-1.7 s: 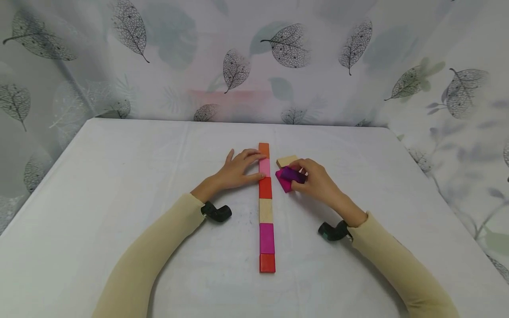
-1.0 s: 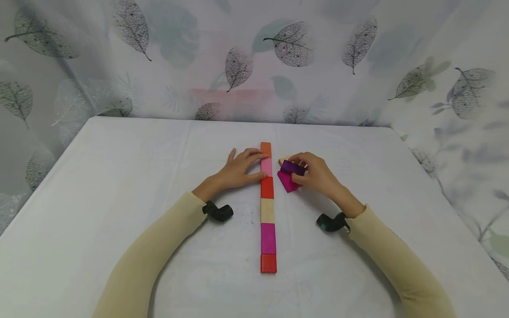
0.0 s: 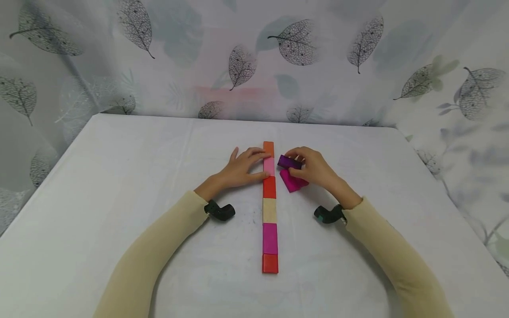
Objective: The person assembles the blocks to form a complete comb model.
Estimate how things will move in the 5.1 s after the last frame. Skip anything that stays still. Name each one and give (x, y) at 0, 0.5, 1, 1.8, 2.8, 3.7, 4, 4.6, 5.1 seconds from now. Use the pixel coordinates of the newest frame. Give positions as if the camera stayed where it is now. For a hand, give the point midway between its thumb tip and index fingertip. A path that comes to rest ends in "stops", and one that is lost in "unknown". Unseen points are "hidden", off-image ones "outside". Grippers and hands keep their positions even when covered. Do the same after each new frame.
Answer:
purple block: (289, 163) (289, 159) (290, 155) (286, 147) stops
right hand: (290, 164) (290, 160) (291, 155) (288, 148) (286, 149) (286, 149) (287, 149) (289, 149) (292, 151)

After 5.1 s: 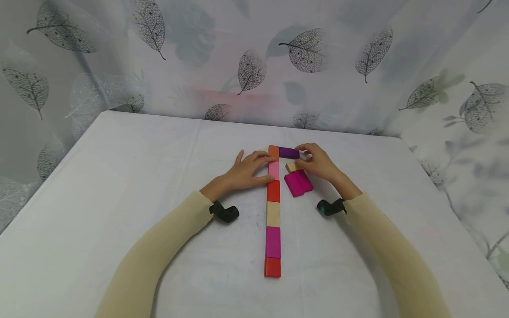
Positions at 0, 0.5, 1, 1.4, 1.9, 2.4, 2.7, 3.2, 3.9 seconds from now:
right hand: (299, 156) (300, 159) (301, 163) (301, 164) (302, 165) stops

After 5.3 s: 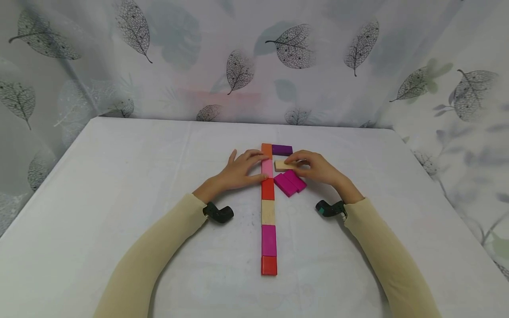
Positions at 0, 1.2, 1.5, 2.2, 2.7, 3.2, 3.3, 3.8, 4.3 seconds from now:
right hand: (292, 167) (292, 167) (292, 167) (292, 166) (296, 166) (299, 169) (300, 169) (301, 175) (298, 182)

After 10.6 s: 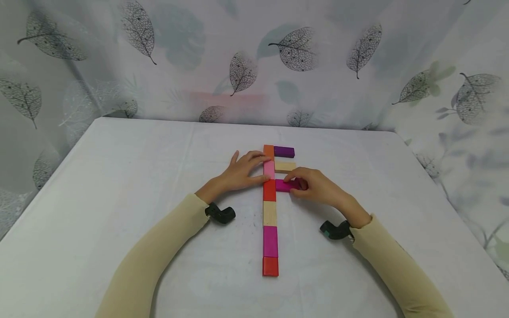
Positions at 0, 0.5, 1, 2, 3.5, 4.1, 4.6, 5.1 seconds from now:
right hand: (291, 188) (292, 187) (299, 188) (305, 185) (309, 183) (308, 182) (304, 185) (300, 190)

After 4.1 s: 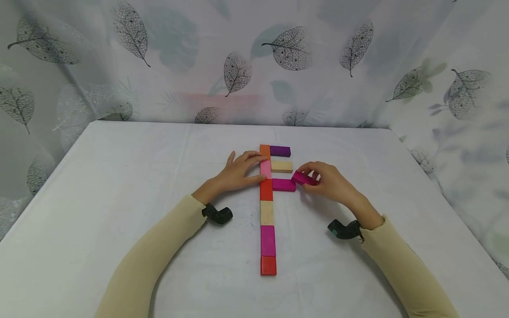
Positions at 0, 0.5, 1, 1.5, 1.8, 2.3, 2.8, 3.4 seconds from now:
magenta block: (305, 179) (301, 183) (297, 187) (294, 191) (291, 194) (288, 200) (286, 204) (285, 205)
right hand: (304, 181) (300, 184) (296, 188) (293, 193) (290, 196) (287, 201) (285, 206) (285, 207)

